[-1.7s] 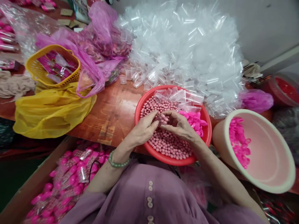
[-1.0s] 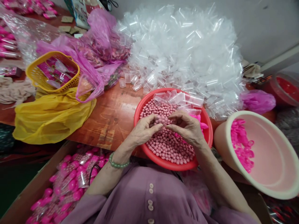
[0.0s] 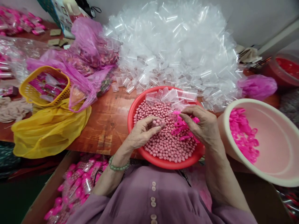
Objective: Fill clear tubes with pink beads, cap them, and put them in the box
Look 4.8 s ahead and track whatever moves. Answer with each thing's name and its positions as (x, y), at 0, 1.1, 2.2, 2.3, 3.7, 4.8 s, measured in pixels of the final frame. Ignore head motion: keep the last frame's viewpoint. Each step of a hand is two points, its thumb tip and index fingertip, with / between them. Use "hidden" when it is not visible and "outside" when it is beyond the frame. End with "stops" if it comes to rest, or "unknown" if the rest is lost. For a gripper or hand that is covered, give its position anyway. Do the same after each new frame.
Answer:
clear plastic tube: (158, 123) (157, 126) (159, 129) (158, 126) (155, 127) (156, 129)
pink plastic cap: hidden hidden (186, 104) (187, 109) (164, 116) (166, 123)
left hand: (164, 127)/(162, 122) (163, 130)/(162, 132) (164, 133)/(163, 128) (164, 131)/(163, 127) (158, 124)/(162, 129) (161, 132)/(163, 131)
right hand: (180, 115)/(179, 115) (162, 131)/(160, 131) (180, 105)/(183, 102) (190, 103)/(193, 100) (166, 116)/(162, 109) (167, 125)/(162, 118)

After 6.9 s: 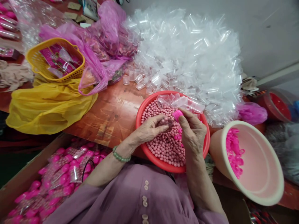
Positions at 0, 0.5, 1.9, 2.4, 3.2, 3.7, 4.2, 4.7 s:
pink plastic cap: (178, 115) (177, 115) (169, 119) (169, 121) (167, 120) (170, 121) stops
left hand: (174, 125)/(173, 121) (173, 126)/(174, 119) (173, 127)/(169, 130) stops
right hand: (179, 116)/(180, 108) (178, 116)/(179, 108) (172, 122)/(169, 114) (165, 128)/(165, 116) (158, 132)/(166, 113) (165, 127)/(167, 113) (169, 124)/(170, 118) (169, 124)/(169, 117)

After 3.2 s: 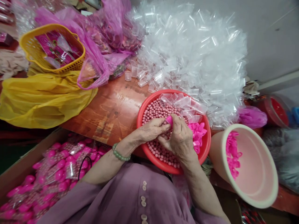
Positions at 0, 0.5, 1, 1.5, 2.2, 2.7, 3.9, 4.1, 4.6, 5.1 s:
left hand: (176, 127)/(169, 129) (176, 127)/(170, 130) (173, 130)/(171, 133) (173, 129)/(170, 131) (177, 130)/(169, 131) (174, 117)/(173, 129) unknown
right hand: (160, 131)/(169, 113) (167, 127)/(170, 113) (172, 125)/(173, 118) (172, 125)/(172, 117) (160, 134)/(170, 114) (160, 133)/(172, 113) (177, 122)/(177, 116) (175, 122)/(178, 113) (174, 127)/(175, 128) (164, 129)/(161, 121)

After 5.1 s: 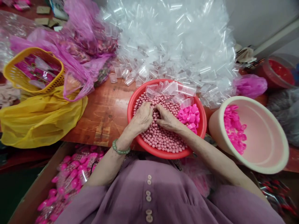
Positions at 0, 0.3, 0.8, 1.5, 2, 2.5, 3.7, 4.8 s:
clear plastic tube: (154, 111) (156, 108) (156, 107) (162, 115) (159, 115) (154, 114) (156, 117) (156, 117)
pink plastic cap: hidden hidden hidden hidden (173, 112) (170, 116) (162, 111) (167, 110)
left hand: (152, 107)/(154, 107) (155, 107)/(156, 99) (159, 112)/(160, 107) (166, 120)/(166, 115) (167, 117)/(163, 114) (165, 116)/(157, 113) (163, 124)/(167, 116) (165, 122)/(165, 118)
right hand: (157, 120)/(153, 113) (156, 118)/(157, 108) (161, 115)/(160, 107) (179, 126)/(174, 128) (177, 108)/(179, 102) (175, 115)/(177, 111) (161, 113)/(163, 109) (165, 113)/(169, 109)

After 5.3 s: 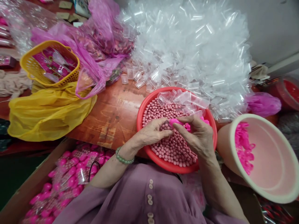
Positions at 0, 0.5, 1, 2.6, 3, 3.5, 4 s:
pink plastic cap: (175, 123) (173, 119) (166, 116) hidden hidden hidden hidden
left hand: (177, 133)/(176, 129) (177, 133)/(177, 123) (175, 126)/(171, 126) (104, 147)/(105, 140) (162, 102)/(162, 99) (158, 116)/(165, 112) (159, 122)/(163, 119)
right hand: (174, 124)/(177, 121) (173, 119)/(177, 117) (157, 134)/(167, 113) (188, 129)/(183, 128) (184, 128)/(182, 126) (171, 122)/(169, 113) (164, 124)/(161, 117)

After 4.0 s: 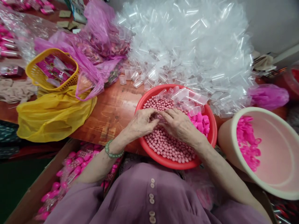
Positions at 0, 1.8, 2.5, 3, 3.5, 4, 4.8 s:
clear plastic tube: (156, 116) (168, 123) (167, 122) (165, 125) (166, 128) (166, 126) (164, 125)
left hand: (156, 120)/(160, 117) (167, 124)/(172, 115) (172, 129)/(172, 126) (174, 130)/(169, 130) (174, 137)/(180, 126) (173, 133)/(171, 130) (172, 129)/(170, 125)
right hand: (161, 122)/(159, 114) (160, 117)/(163, 119) (186, 141)/(186, 131) (183, 133)/(181, 120) (168, 135)/(165, 128) (171, 134)/(176, 130) (189, 139)/(189, 140)

